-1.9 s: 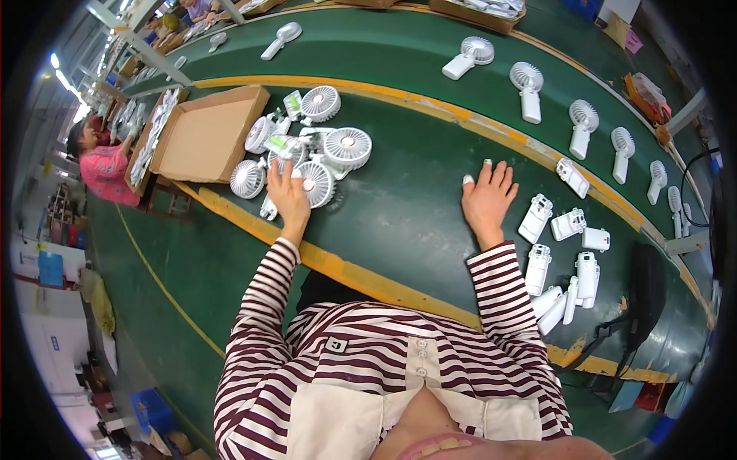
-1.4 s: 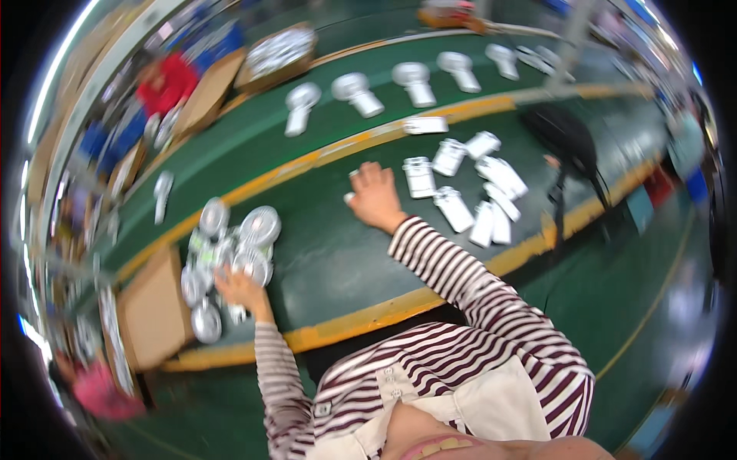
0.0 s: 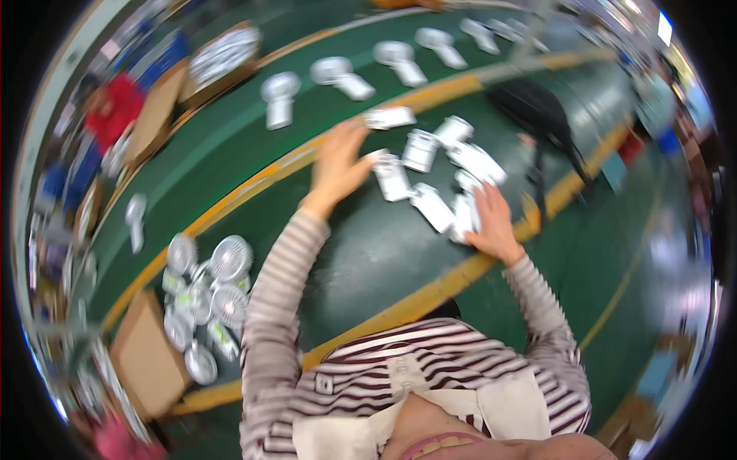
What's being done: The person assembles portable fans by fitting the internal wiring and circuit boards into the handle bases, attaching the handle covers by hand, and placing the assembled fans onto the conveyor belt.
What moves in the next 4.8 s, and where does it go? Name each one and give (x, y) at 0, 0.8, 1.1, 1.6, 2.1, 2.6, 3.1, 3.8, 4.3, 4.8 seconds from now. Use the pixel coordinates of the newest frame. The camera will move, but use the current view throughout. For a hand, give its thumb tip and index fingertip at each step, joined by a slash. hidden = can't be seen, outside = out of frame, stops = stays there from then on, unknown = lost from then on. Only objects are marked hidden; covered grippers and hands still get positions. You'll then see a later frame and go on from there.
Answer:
white round fan head: (231, 258) (231, 258) (231, 258) (224, 287) (325, 228) (331, 220) (339, 211) (290, 206) (296, 198) (298, 203)
white handle base with green battery and circuit board: (207, 287) (207, 287) (207, 287) (207, 287) (277, 259) (308, 263) (328, 278) (313, 264) stops
white handle cover: (390, 176) (393, 201) stops
white handle cover: (432, 207) (408, 181) stops
white handle cover: (461, 219) (444, 195) stops
white handle cover: (474, 212) (454, 187) stops
white handle cover: (469, 184) (450, 166) stops
left hand: (375, 156)/(367, 129) (369, 190)/(354, 174) (373, 274)/(370, 260) (372, 293)/(369, 277) (359, 300)/(360, 290) (303, 269)/(308, 242) (334, 266)/(338, 259) (307, 244)/(315, 234) (323, 255)/(320, 233) (314, 246)/(322, 237)
right hand: (467, 233)/(478, 190) (456, 203)/(467, 171) (317, 233)/(307, 194) (248, 276)/(233, 239) (351, 232)/(342, 202) (384, 249)/(359, 223) (362, 229)/(375, 170) (318, 187)/(321, 146) (306, 176)/(300, 166) (302, 183)/(297, 176)

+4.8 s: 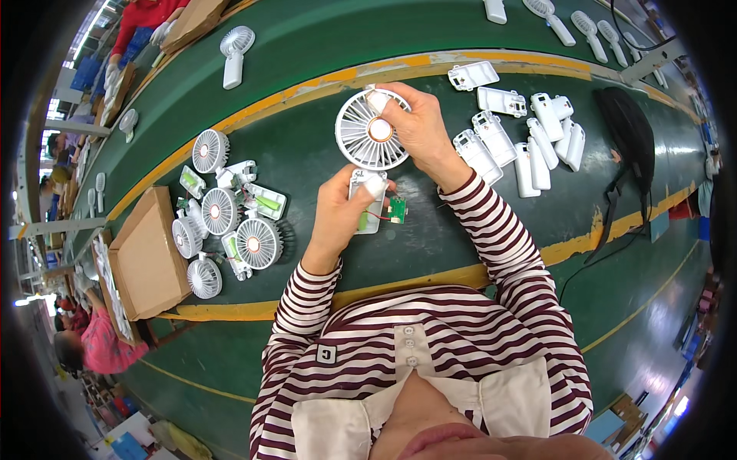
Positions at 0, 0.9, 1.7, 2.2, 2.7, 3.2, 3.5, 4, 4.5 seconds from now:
white round fan head: (375, 130) (358, 145) (361, 152) (364, 155) (363, 157) (363, 156) (366, 159) (346, 146) (348, 156)
white handle base with green battery and circuit board: (366, 204) (365, 224) (373, 224) (371, 223) (372, 225) (370, 225) (373, 228) (361, 214) (370, 224)
left hand: (373, 184)/(384, 174) (356, 187)/(366, 183) (370, 196)/(380, 185) (366, 204)/(376, 187) (369, 208)/(377, 191) (370, 207)/(376, 190) (370, 212)/(377, 195) (344, 182)/(360, 179) (346, 191)/(362, 185)
right hand: (376, 102)/(369, 92) (360, 199)/(352, 186) (373, 201)/(371, 192) (375, 206)/(372, 195) (376, 208)/(375, 198) (375, 207)/(375, 198) (378, 213)/(376, 202) stops

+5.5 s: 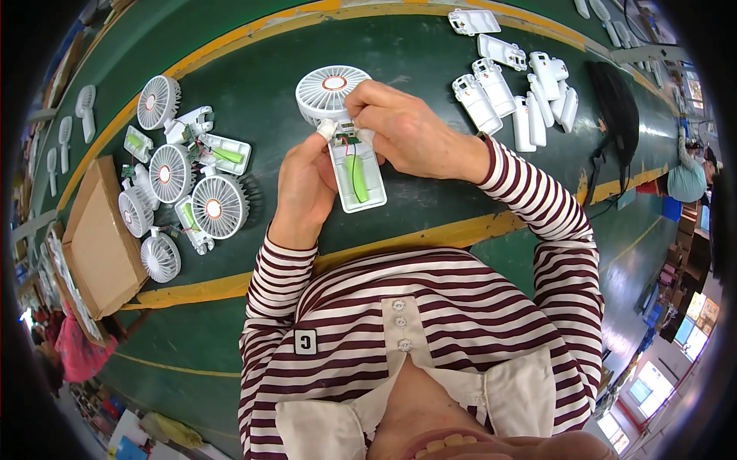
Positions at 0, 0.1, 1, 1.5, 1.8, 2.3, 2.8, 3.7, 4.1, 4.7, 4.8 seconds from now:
left hand: (321, 131)/(350, 121) (322, 131)/(351, 122) (329, 131)/(348, 137) (350, 169)/(365, 144) (359, 171)/(368, 139) (352, 167)/(364, 141) (352, 169)/(362, 142) (338, 166)/(355, 139) (336, 166)/(355, 139) (337, 159)/(352, 136) (326, 153)/(346, 137)
right hand: (381, 130)/(367, 128) (381, 131)/(368, 129) (375, 165)/(369, 151) (379, 163)/(374, 149) (386, 156)/(374, 141) (386, 134)/(364, 130) (382, 138)/(364, 132) (372, 135)/(364, 129) (368, 140)/(362, 130) (369, 155)/(371, 145) (369, 158)/(368, 148)

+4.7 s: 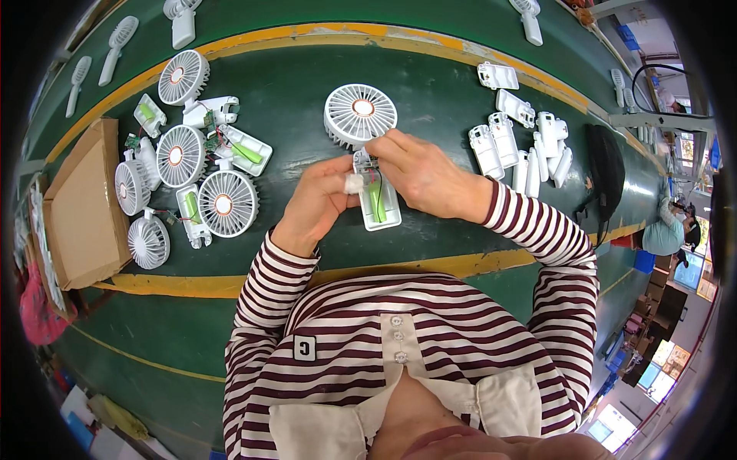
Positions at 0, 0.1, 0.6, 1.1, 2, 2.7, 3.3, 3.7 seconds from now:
white round fan head: (360, 115) (360, 117) (358, 115) (360, 122) (363, 124) (352, 114) (335, 92) (329, 66)
white handle base with green battery and circuit board: (378, 195) (376, 197) (374, 196) (375, 199) (374, 200) (364, 195) (369, 162) (361, 139)
left hand: (358, 179)/(373, 160) (350, 172)/(369, 160) (360, 166)/(370, 160) (367, 179)/(375, 172) (366, 170)/(375, 175) (359, 161)/(368, 160) (362, 143)/(368, 126) (351, 114)/(357, 101)
right hand: (389, 182)/(392, 173) (388, 184)/(389, 176) (387, 185)/(384, 173) (389, 185)/(391, 176) (389, 186)/(391, 176) (379, 173)/(382, 166) (369, 162)/(383, 122) (368, 119)/(376, 92)

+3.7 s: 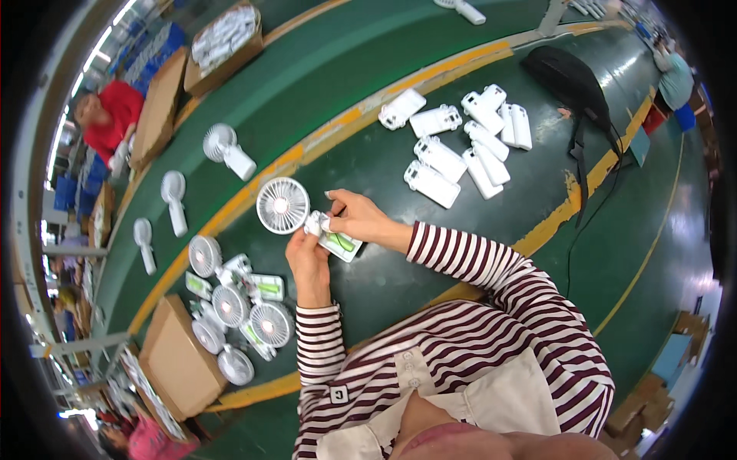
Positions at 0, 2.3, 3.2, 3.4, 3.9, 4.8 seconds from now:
white round fan head: (283, 205) (310, 201) stops
white handle base with green battery and circuit board: (337, 239) (350, 241) stops
left hand: (317, 228)/(318, 215) (340, 227)/(342, 217) stops
right hand: (331, 223)/(330, 197) (373, 243)/(399, 221) (345, 300)/(340, 314) (342, 326)/(325, 326) (321, 333)/(299, 330) (349, 322)/(276, 357)

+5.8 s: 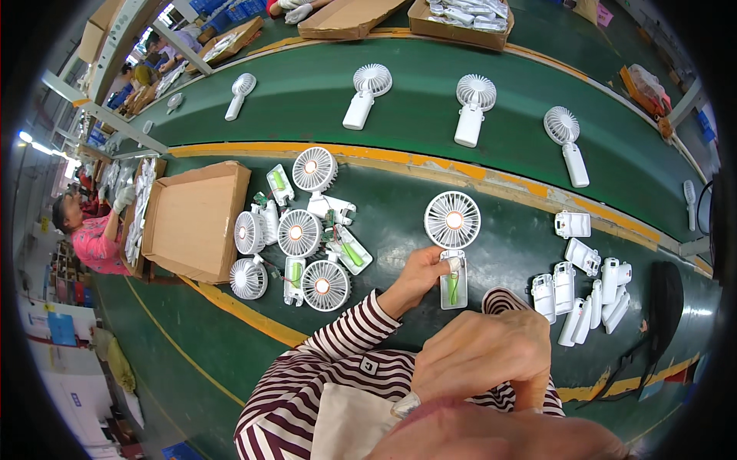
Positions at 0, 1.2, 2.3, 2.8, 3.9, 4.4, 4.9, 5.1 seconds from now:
right hand: (538, 429)/(426, 400) (544, 429)/(425, 395) (549, 440)/(420, 402) (542, 456)/(414, 412) (568, 412)/(446, 384) (596, 324)/(524, 246) (594, 263)/(542, 216) (589, 298)/(544, 250)

